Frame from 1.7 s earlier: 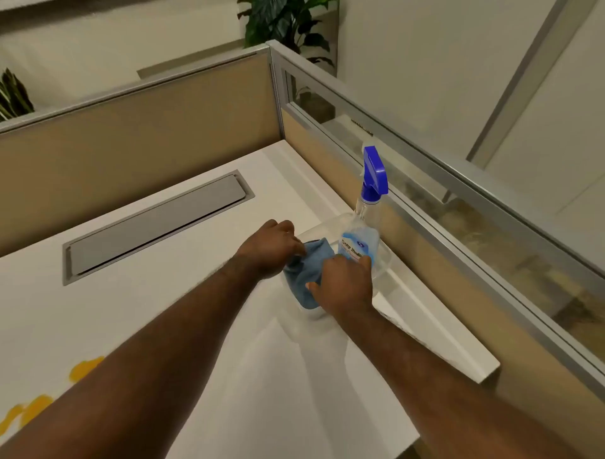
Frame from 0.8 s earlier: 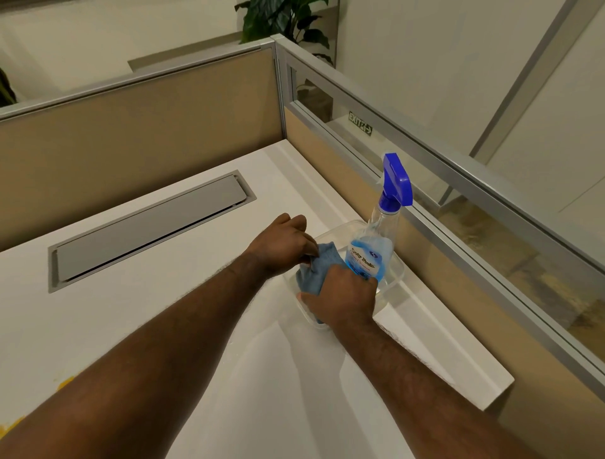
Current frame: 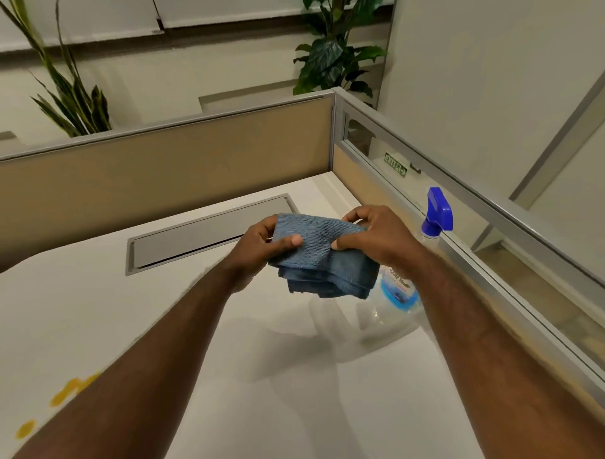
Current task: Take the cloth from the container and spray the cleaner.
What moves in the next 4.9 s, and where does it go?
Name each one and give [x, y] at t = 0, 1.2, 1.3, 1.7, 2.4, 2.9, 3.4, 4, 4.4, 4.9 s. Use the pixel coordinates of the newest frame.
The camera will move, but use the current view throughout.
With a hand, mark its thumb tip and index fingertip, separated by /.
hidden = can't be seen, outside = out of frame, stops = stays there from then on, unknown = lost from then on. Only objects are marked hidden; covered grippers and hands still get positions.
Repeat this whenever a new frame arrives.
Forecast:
blue microfiber cloth: [323, 254] [250, 276] [248, 275] [233, 273] [201, 231] [183, 218] [184, 223] [179, 228] [177, 231] [173, 251]
spray bottle of blue cleaner: [416, 265] [416, 265] [414, 260] [409, 262] [314, 296] [254, 301] [252, 307] [256, 310] [249, 312] [261, 300]
left hand: [297, 240]/[299, 229] [234, 282]/[237, 269] [231, 282]/[235, 269] [212, 280]/[216, 266] [179, 239]/[184, 225] [166, 225]/[170, 211] [163, 230]/[171, 216] [156, 235]/[164, 219] [155, 238]/[164, 224] [146, 259]/[155, 246]
right hand: [327, 243]/[336, 229] [407, 237]/[456, 227] [402, 230]/[441, 217] [399, 227]/[412, 224] [274, 243]/[279, 238] [192, 244]/[210, 255] [196, 242]/[212, 252] [205, 244]/[218, 250] [189, 253]/[204, 260] [242, 242]/[245, 247]

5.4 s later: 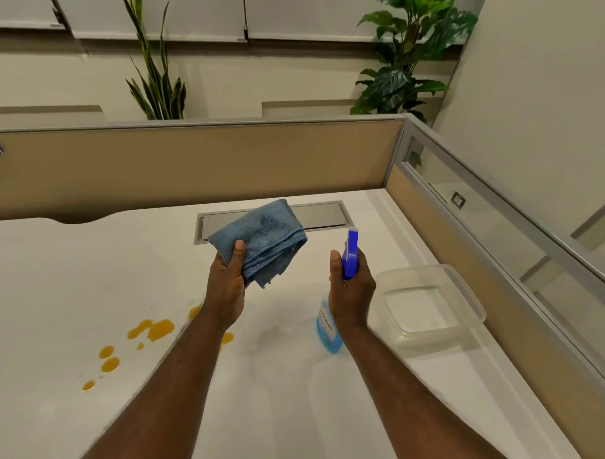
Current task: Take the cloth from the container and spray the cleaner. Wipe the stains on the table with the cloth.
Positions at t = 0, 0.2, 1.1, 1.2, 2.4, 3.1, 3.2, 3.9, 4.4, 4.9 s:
blue microfiber cloth: [262, 239] [263, 243] [249, 355] [241, 376] [268, 355] [266, 350] [265, 351] [262, 321] [262, 292] [179, 262]
left hand: [240, 242]/[244, 233] [240, 246]/[246, 236] [207, 363]/[231, 346] [204, 399]/[230, 380] [79, 389]/[87, 377] [103, 388]/[86, 365] [78, 407]/[56, 384] [69, 413]/[51, 387] [22, 399]/[7, 372] [15, 393]/[5, 365]
right hand: [336, 254]/[339, 254] [331, 258]/[337, 259] [282, 361]/[262, 354] [272, 373]/[257, 354] [273, 365]/[297, 347] [246, 368]/[267, 327] [249, 368]/[265, 330] [242, 329]/[259, 299] [244, 291]/[265, 271] [161, 266]/[175, 245]

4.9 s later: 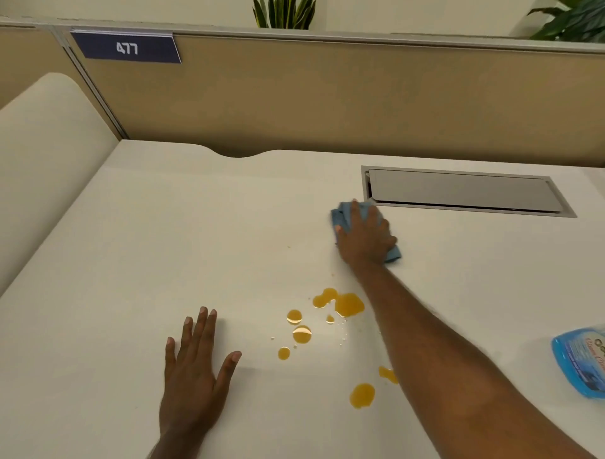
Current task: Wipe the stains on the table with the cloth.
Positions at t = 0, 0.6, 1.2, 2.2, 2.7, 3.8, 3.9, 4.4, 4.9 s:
blue microfiber cloth: [361, 225] [347, 239] [454, 296] [446, 321] [410, 372] [524, 418] [536, 431] [324, 430] [254, 305]
left hand: [231, 351]/[208, 311] [232, 351]/[207, 311] [233, 352]/[210, 313] [230, 356]/[207, 317] [251, 396]/[234, 344] [231, 441]/[209, 385] [228, 447]/[205, 392] [190, 446]/[177, 388] [137, 404]/[135, 354]
right hand: [340, 227]/[356, 203] [332, 247]/[339, 221] [430, 292]/[453, 272] [424, 337]/[442, 302] [382, 384]/[395, 340] [492, 431]/[518, 390] [498, 445]/[528, 405] outside/[297, 414] [246, 324]/[241, 288]

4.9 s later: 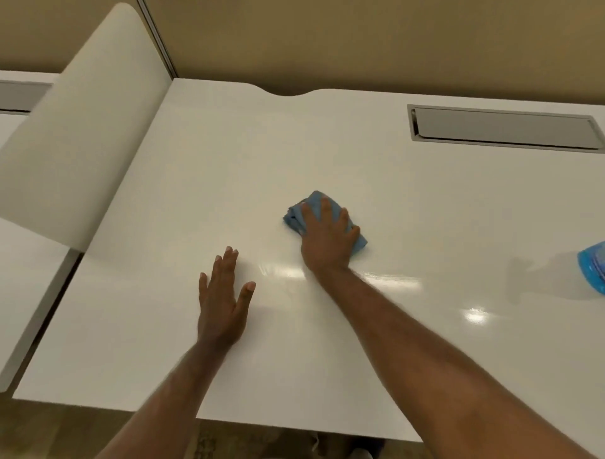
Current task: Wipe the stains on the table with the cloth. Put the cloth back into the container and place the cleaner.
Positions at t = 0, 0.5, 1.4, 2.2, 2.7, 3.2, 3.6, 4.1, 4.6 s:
blue microfiber cloth: [321, 221] [508, 278] [358, 337] [576, 328] [451, 246] [310, 295] [412, 309] [524, 329] outside
left hand: [249, 280]/[235, 251] [279, 278]/[265, 248] [320, 342]/[295, 303] [334, 324]/[309, 286] [282, 293]/[263, 258] [253, 269]/[234, 237] [339, 282]/[349, 271] [506, 326]/[488, 286] outside
right hand: [315, 236]/[310, 207] [484, 281]/[507, 258] [347, 366]/[346, 320] [536, 331]/[571, 302] [431, 257]/[457, 224] [302, 313]/[283, 286] [431, 294]/[415, 265] [595, 309]/[514, 292] outside

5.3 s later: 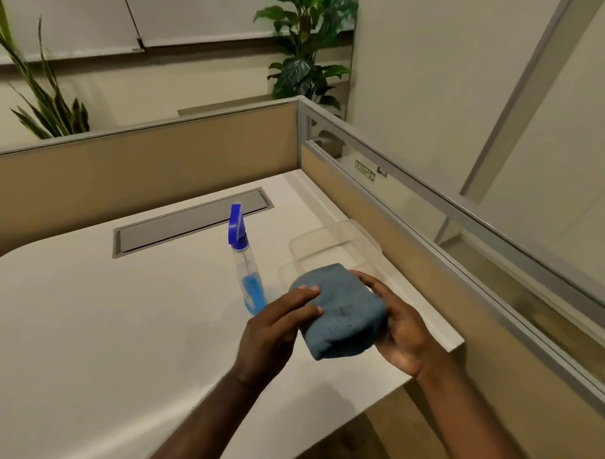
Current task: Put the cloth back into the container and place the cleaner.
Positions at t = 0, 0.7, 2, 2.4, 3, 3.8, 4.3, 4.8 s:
blue microfiber cloth: [339, 310] [330, 227] [336, 219] [328, 226] [316, 239] [321, 234] [315, 232] [315, 232]
spray bottle of blue cleaner: [247, 269] [247, 269] [247, 269] [247, 269] [247, 269] [247, 269] [247, 269] [276, 201]
left hand: [309, 317]/[318, 299] [327, 260]/[311, 230] [329, 255]/[317, 239] [324, 260]/[316, 246] [309, 270]/[303, 262] [317, 269]/[306, 254] [302, 332]/[286, 319] [281, 307]/[264, 289]
right hand: [366, 286]/[349, 280] [336, 248]/[344, 216] [326, 242]/[317, 222] [322, 248]/[316, 230] [310, 274]/[310, 267] [313, 238]/[311, 233] [226, 283]/[245, 251] [260, 212]/[276, 197]

